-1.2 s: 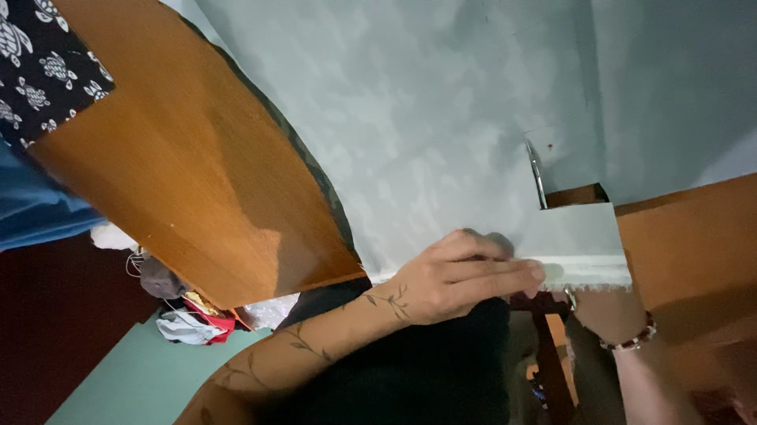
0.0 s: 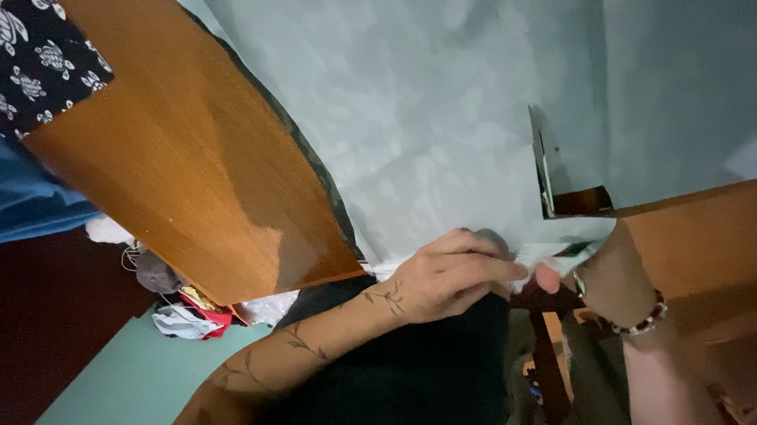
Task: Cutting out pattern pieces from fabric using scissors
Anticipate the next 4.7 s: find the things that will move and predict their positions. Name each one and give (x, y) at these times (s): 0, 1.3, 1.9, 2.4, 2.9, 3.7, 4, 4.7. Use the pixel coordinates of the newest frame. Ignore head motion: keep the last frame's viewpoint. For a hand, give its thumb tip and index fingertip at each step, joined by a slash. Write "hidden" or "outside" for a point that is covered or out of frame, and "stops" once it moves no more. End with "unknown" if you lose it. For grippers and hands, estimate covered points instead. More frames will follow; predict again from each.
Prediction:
metal scissors: (551, 217) (514, 198) (585, 246) (586, 257) (581, 251) (618, 242) (618, 242) (627, 251)
large grey-green fabric: (461, 124) (498, 60) (552, 76) stops
left hand: (499, 275)/(518, 269) (594, 70)/(675, 63) (675, 217)/(752, 162) (674, 228)/(746, 177) (680, 234)/(750, 178) (683, 240)/(747, 177) (679, 241)/(748, 175) (622, 238)/(695, 137)
right hand: (544, 267)/(545, 245) (476, 231)/(464, 259) (537, 263)/(529, 292) (545, 273)/(529, 296) (528, 264)/(537, 300) (574, 258)/(555, 279) (565, 267)/(559, 281) (647, 311)/(637, 293)

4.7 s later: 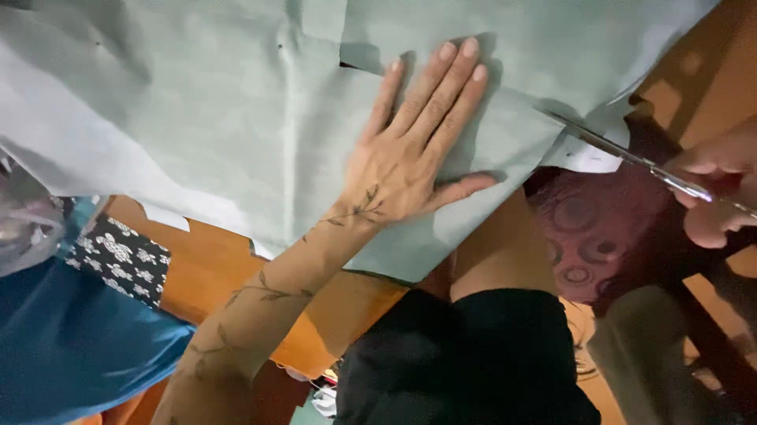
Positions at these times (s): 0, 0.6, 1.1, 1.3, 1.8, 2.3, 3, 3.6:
metal scissors: (651, 169) (650, 161) (664, 160) (651, 153) (642, 147) (632, 140) (619, 130) (609, 120)
left hand: (505, 184)/(482, 72) (503, 184)/(476, 70) (499, 188)/(454, 59) (504, 187)/(455, 57) (508, 185)/(447, 58) (486, 194)/(441, 58) (512, 193)/(436, 51) (513, 197)/(421, 48)
right hand: (712, 227)/(703, 209) (672, 242)/(723, 213) (694, 226)/(748, 197) (699, 202)/(745, 186) (668, 216)/(717, 213) (679, 197)/(706, 175) (658, 186)/(682, 193) (629, 186)/(671, 187)

